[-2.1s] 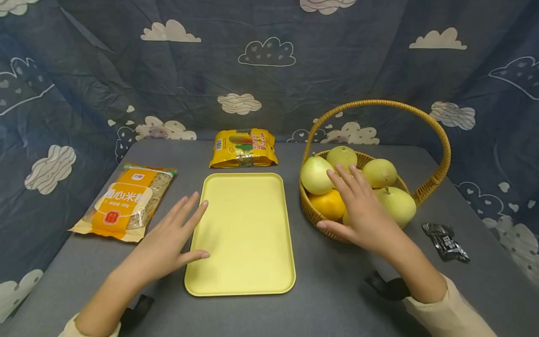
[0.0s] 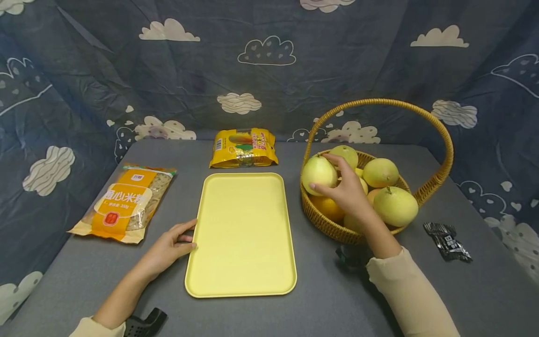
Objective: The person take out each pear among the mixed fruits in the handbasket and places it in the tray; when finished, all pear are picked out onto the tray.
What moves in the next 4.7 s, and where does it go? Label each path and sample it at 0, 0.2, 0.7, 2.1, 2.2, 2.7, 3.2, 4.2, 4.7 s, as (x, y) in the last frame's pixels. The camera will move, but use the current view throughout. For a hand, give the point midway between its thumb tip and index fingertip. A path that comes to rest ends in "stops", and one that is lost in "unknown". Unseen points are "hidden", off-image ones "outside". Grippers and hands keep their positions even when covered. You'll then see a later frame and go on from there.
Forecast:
pale green pear: (319, 176) (311, 174) (254, 174) (232, 178) stops
right hand: (324, 169) (318, 170) (262, 171) (242, 168) (243, 169) (279, 177) (349, 183) (394, 195) (394, 198)

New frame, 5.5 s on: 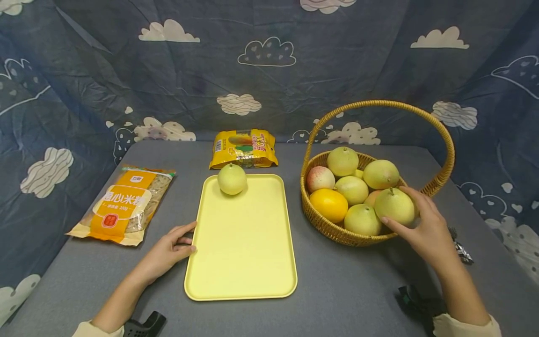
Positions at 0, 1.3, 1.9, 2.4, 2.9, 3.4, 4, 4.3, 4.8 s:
pale green pear: (394, 208) (276, 168) (262, 178) stops
right hand: (397, 203) (285, 165) (270, 172) (267, 172) (268, 169) (302, 177) (366, 170) (374, 169) (379, 171)

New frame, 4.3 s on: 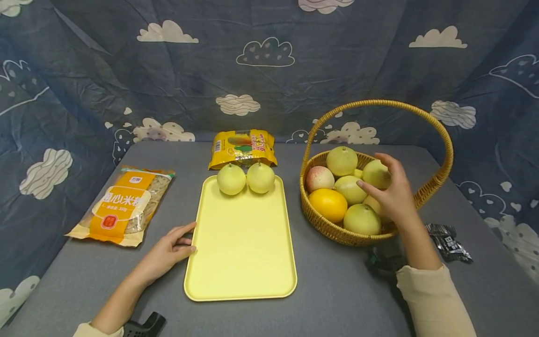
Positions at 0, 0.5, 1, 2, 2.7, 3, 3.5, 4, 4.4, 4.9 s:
pale green pear: (378, 174) (379, 174) (378, 175) (378, 174) (334, 175) (281, 183) (241, 208) (233, 207) stops
right hand: (373, 168) (378, 171) (381, 170) (383, 168) (339, 170) (287, 177) (247, 200) (238, 199) (239, 198) (275, 191)

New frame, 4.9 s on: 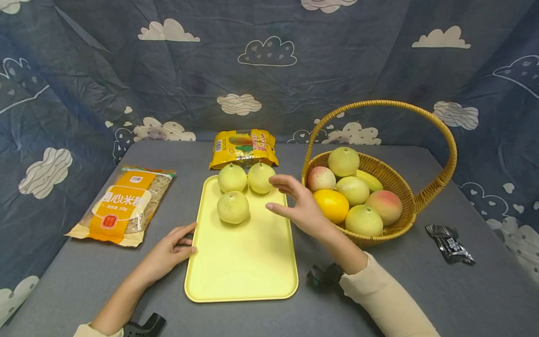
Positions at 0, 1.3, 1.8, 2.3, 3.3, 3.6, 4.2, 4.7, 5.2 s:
pale green pear: (344, 162) (344, 162) (343, 162) (342, 162) (344, 160) (345, 158) (298, 179) (269, 205) (265, 204)
right hand: (277, 191) (346, 141) (344, 148) (346, 150) (349, 150) (350, 145) (303, 172) (273, 197) (270, 196)

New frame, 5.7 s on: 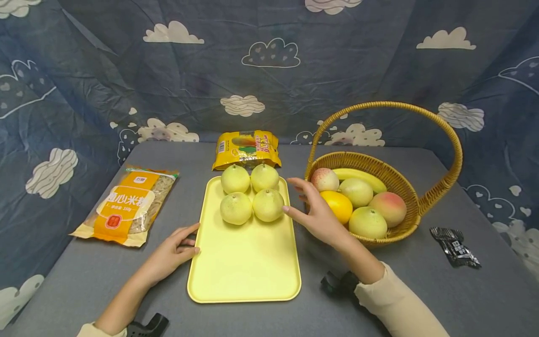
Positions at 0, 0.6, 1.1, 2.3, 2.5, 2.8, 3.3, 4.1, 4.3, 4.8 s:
pale green pear: (356, 192) (356, 192) (356, 192) (354, 192) (354, 192) (356, 190) (355, 178) (263, 237) (252, 246) (241, 249)
right hand: (293, 193) (355, 176) (360, 179) (356, 188) (356, 189) (359, 184) (363, 174) (274, 229) (261, 237) (251, 241)

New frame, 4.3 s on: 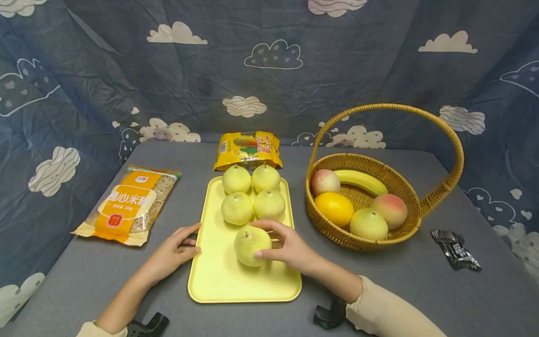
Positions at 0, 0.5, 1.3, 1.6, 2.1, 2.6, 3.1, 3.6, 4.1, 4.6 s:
pale green pear: (253, 246) (242, 249) stops
pale green pear: (369, 225) (369, 225) (369, 225) (369, 225) (369, 225) (369, 225) (368, 225) (368, 224) (371, 223) (341, 218)
right hand: (262, 237) (252, 241) (272, 226) (325, 208) (368, 205) (371, 209) (370, 211) (366, 217) (371, 214) (352, 209)

